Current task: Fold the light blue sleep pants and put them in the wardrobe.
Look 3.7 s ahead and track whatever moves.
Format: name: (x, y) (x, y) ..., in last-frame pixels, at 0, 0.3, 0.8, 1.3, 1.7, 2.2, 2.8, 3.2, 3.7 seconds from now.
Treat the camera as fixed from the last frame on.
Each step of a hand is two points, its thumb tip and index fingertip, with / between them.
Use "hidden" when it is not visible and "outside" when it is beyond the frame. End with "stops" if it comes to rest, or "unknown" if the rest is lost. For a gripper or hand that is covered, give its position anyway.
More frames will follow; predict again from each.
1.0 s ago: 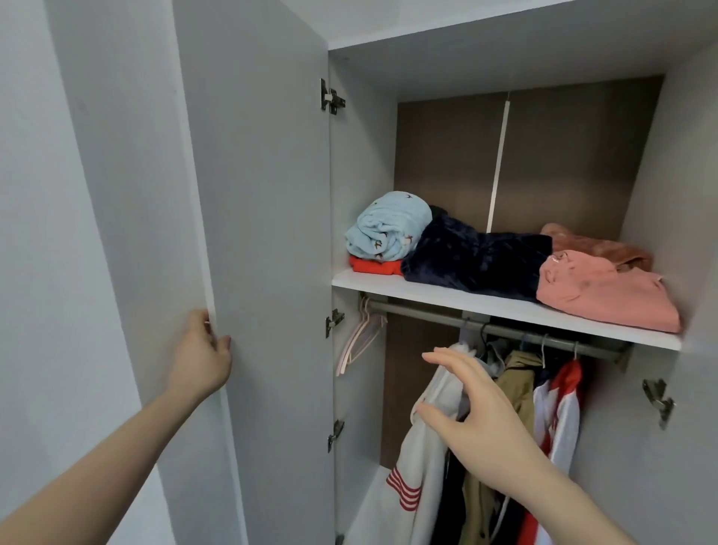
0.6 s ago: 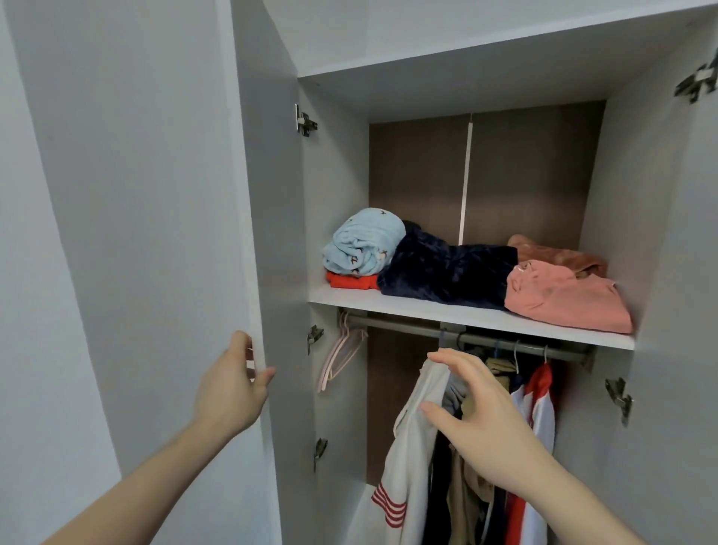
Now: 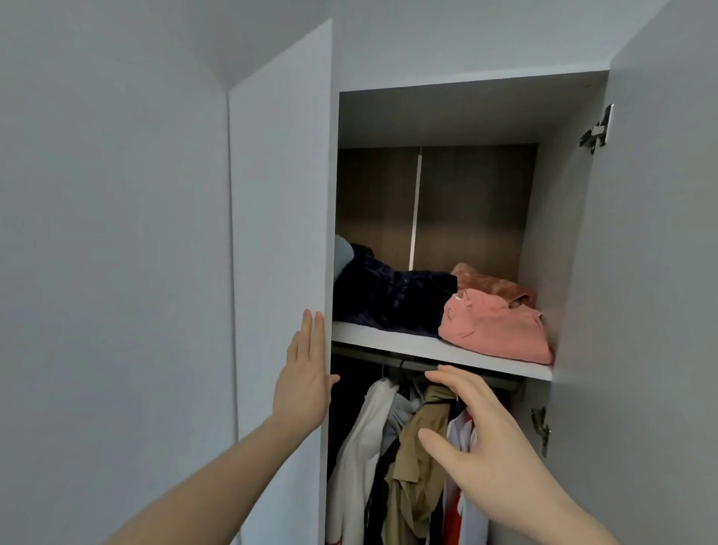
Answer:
white wardrobe door: (282, 294) (300, 305) (321, 322) (336, 353) stops
white wardrobe door with black handle: (645, 298) (645, 298) (645, 298) (645, 298) (645, 298) (584, 304) (497, 287) (476, 271) (458, 263)
left hand: (343, 371)/(312, 314) (358, 368)/(337, 309) (374, 371)/(367, 317) (381, 383)/(402, 309) (372, 454)/(402, 338) (356, 480)/(380, 361) (337, 404)/(352, 316) (303, 374)/(312, 302) (315, 351)/(321, 290)
right hand: (423, 431)/(423, 375) (443, 433)/(442, 377) (448, 449)/(449, 375) (560, 423)/(573, 368) outside (603, 439)/(666, 329) (420, 377)/(445, 299) (381, 352)/(389, 288) (373, 336)/(380, 283)

